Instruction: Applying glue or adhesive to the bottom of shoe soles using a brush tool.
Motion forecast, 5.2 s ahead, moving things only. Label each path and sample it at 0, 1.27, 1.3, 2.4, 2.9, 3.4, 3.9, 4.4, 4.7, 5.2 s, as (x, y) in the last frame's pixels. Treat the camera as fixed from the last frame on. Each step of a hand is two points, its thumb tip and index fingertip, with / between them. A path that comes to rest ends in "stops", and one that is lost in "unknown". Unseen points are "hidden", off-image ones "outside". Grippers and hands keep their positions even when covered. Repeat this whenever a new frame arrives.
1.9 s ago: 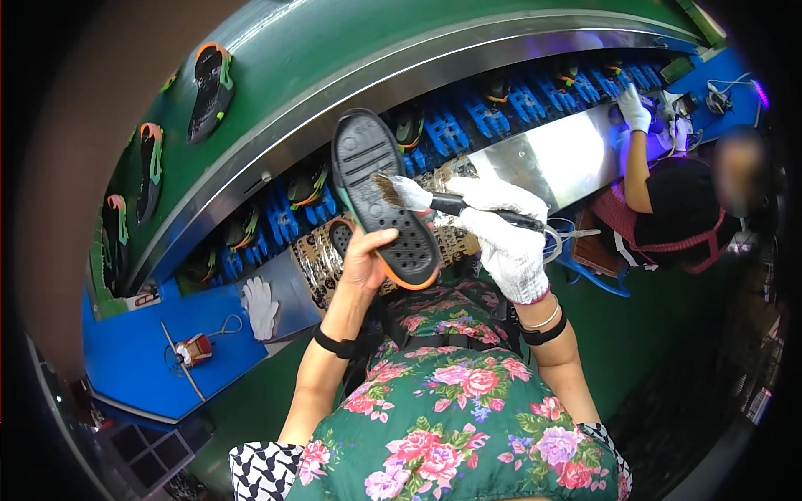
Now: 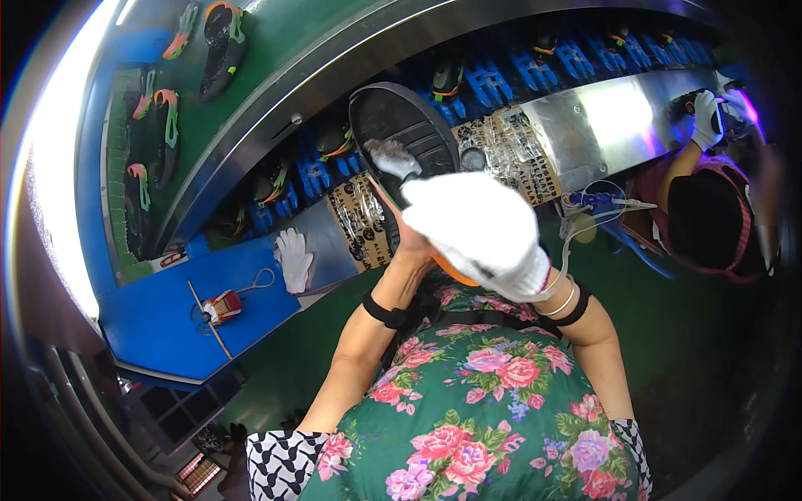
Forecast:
black shoe sole with orange and green trim: (411, 163) (416, 169) (419, 169) (418, 181) (400, 168) (390, 168) (391, 163) (392, 159) (393, 154) (390, 150)
glue brush with feed tube: (411, 178) (416, 184) (417, 185) (434, 191) (418, 222) (442, 216) (449, 226) (450, 234) (453, 229) (466, 229)
left hand: (367, 190)/(444, 165) (367, 184)/(416, 151) (366, 183)/(413, 149) (364, 189)/(447, 166) (358, 181)/(449, 183) (347, 178)/(441, 174) (328, 189)/(432, 164) (328, 181)/(428, 154) (327, 172)/(431, 158) (320, 174)/(425, 146)
right hand: (441, 239)/(415, 213) (437, 190)/(425, 181) (437, 191)/(426, 182) (459, 224)/(450, 208) (444, 256)/(422, 242) (466, 253)/(454, 236) (474, 259)/(464, 245) (473, 257)/(470, 246) (478, 256)/(470, 243) (486, 252)/(481, 237)

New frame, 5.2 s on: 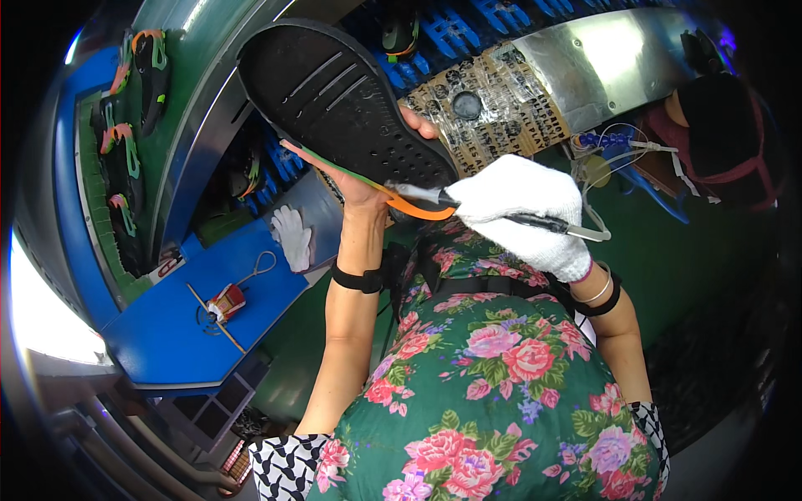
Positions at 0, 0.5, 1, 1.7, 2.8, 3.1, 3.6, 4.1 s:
black shoe sole with orange and green trim: (347, 115) (345, 115) (349, 105) (355, 96) (355, 100) (345, 102) stops
glue brush with feed tube: (446, 199) (445, 205) (451, 207) (449, 208) (440, 218) (458, 212) (460, 214) (454, 226)
left hand: (277, 158)/(387, 104) (271, 157)/(395, 115) (269, 152)/(404, 117) (265, 150)/(393, 62) (275, 143)/(416, 107) (302, 132)/(409, 111) (305, 131)/(412, 107) (312, 135)/(413, 116)
right hand: (473, 222)/(465, 208) (473, 232)/(467, 217) (480, 230)/(472, 218) (473, 244)/(460, 235) (472, 262)/(456, 251) (483, 254)/(470, 245) (482, 260)/(471, 254) (493, 262)/(484, 251)

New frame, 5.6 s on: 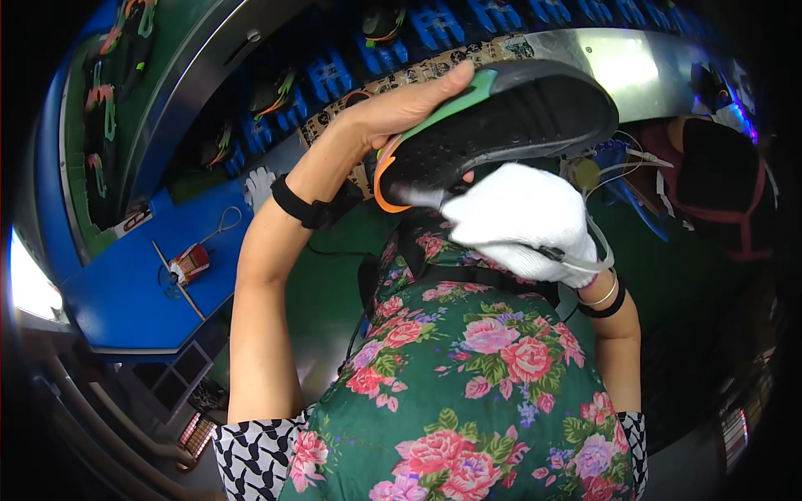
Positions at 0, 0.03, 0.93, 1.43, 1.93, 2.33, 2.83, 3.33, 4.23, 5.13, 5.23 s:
black shoe sole with orange and green trim: (493, 129) (495, 130) (465, 132) (456, 120) (455, 120) (472, 138) (457, 152) (444, 103) (443, 92) (412, 53) (406, 42)
glue brush with feed tube: (446, 200) (449, 191) (545, 86) (491, 136) (476, 181) (501, 169) (541, 119) (491, 99) (478, 73) (455, 75) (424, 107)
left hand: (462, 62)/(490, 113) (466, 63)/(489, 115) (427, 72)/(485, 120) (391, 75)/(485, 111) (382, 78)/(484, 99) (398, 86)/(508, 124) (398, 102)/(496, 145) (430, 104)/(476, 97) (390, 83)/(488, 78) (368, 66)/(477, 50) (366, 59)/(475, 46)
right hand: (474, 248)/(461, 238) (473, 243)/(460, 232) (548, 109)/(546, 88) (522, 183)/(511, 163) (516, 240)/(487, 229) (533, 207)/(535, 191) (558, 163)/(561, 144) (524, 147)/(515, 115) (512, 168)/(486, 120) (477, 162)/(454, 122) (469, 177)/(441, 138)

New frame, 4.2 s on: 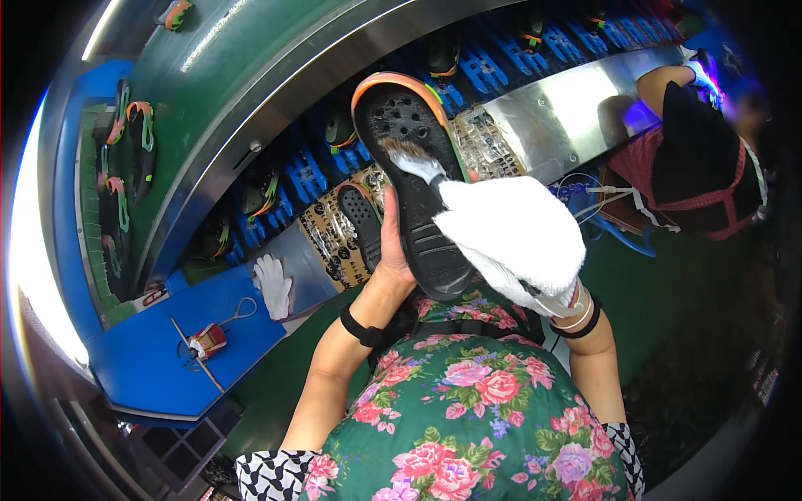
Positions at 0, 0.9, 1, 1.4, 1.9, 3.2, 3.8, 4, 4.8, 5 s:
black shoe sole with orange and green trim: (417, 185) (390, 157) (384, 148) (372, 153) (364, 150) (435, 164) (450, 183) (455, 185) (424, 164) (436, 182)
glue brush with feed tube: (439, 183) (424, 185) (405, 213) (403, 240) (418, 235) (425, 273) (422, 264) (423, 259) (454, 202) (491, 116)
left hand: (375, 184)/(452, 165) (357, 173)/(439, 144) (354, 168)/(438, 141) (335, 163)/(414, 120) (322, 156)/(390, 107) (366, 157)/(434, 152) (409, 164)/(440, 172) (410, 163)/(443, 172) (384, 150)/(441, 150) (397, 166)/(456, 174)
right hand: (473, 246)/(448, 221) (449, 245)/(427, 223) (444, 257)/(420, 236) (441, 268)/(426, 251) (441, 272)/(429, 263) (456, 302)/(440, 294) (454, 301)/(428, 293) (453, 296)/(432, 295) (476, 225)/(472, 212) (508, 160)/(497, 143)

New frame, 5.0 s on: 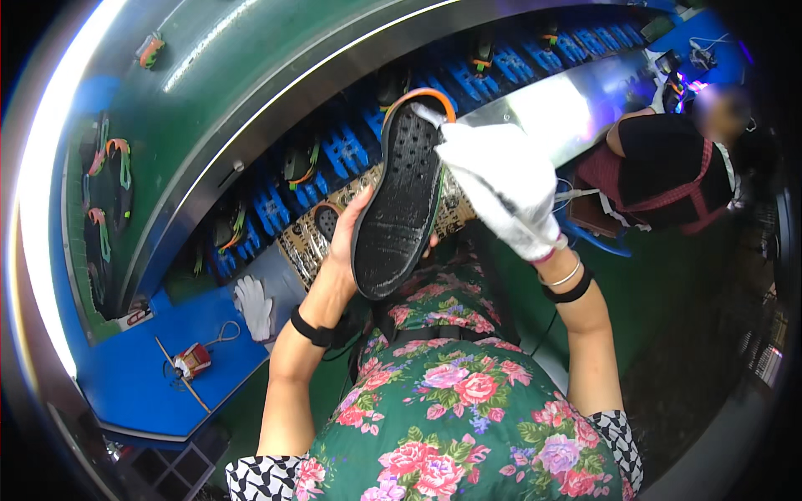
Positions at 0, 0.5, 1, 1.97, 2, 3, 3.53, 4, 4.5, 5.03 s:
black shoe sole with orange and green trim: (401, 194) (316, 185) (210, 163) (172, 104) stops
glue brush with feed tube: (445, 127) (456, 267) (456, 228) (474, 208) (478, 204) (522, 181) (508, 192) (491, 175) (445, 163) (409, 181)
black shoe sole with orange and green trim: hidden hidden hidden outside outside outside (303, 31) (301, 123) (408, 203) (393, 209)
left hand: (364, 182)/(420, 186) (264, 195)/(342, 163) (162, 194)/(221, 128) (219, 91)/(232, 64) (234, 79)/(240, 52) outside (274, 81)/(265, 75) (320, 144)/(317, 120) (363, 164)/(396, 147) (334, 178)/(381, 158)
right hand: (464, 166)/(451, 150) (476, 278)/(483, 267) (475, 232)/(469, 217) (462, 212)/(457, 197) (465, 209)/(460, 195) (519, 183)/(517, 171) (493, 189)/(488, 175) (494, 183)/(485, 161) (462, 179)/(444, 148) (430, 191)/(427, 167)

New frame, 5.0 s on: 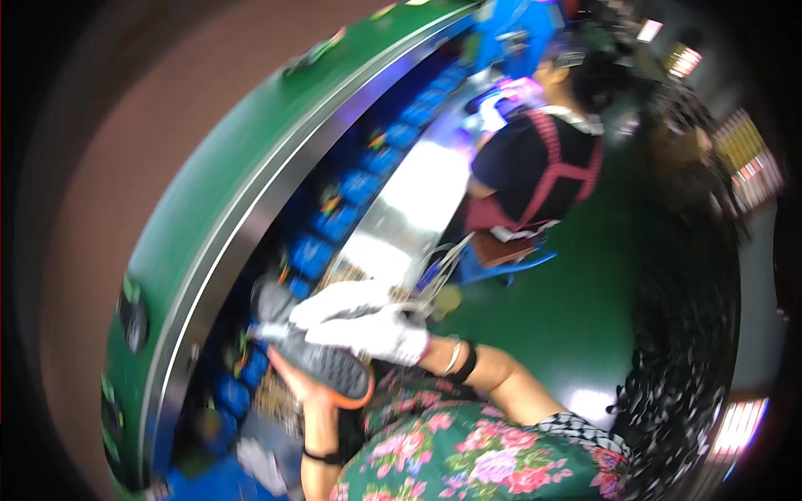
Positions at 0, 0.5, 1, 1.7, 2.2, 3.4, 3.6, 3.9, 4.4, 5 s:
glue brush with feed tube: (301, 331) (287, 327) (286, 321) (280, 344) (288, 364) (317, 370) (317, 380) (322, 378) (331, 372) (336, 372)
black shoe sole with orange and green trim: (316, 351) (297, 352) (303, 355) (284, 353) (278, 340) (262, 347) (261, 346) (262, 343) (262, 340) (262, 334)
left hand: (269, 344)/(295, 316) (264, 364)/(284, 330) (268, 372)/(298, 327) (268, 373)/(294, 335) (268, 367)/(306, 329) (233, 377)/(279, 330) (232, 378)/(282, 335) (232, 375)/(283, 334) (229, 372)/(284, 332) (226, 366)/(281, 325)
right hand: (317, 331)/(307, 316) (326, 344)/(309, 332) (326, 362)/(301, 347) (313, 371)/(294, 359) (320, 381)/(298, 373) (343, 386)/(327, 377) (345, 389)/(331, 383) (349, 392)/(335, 387) (356, 380)/(343, 372) (357, 378)/(348, 370)

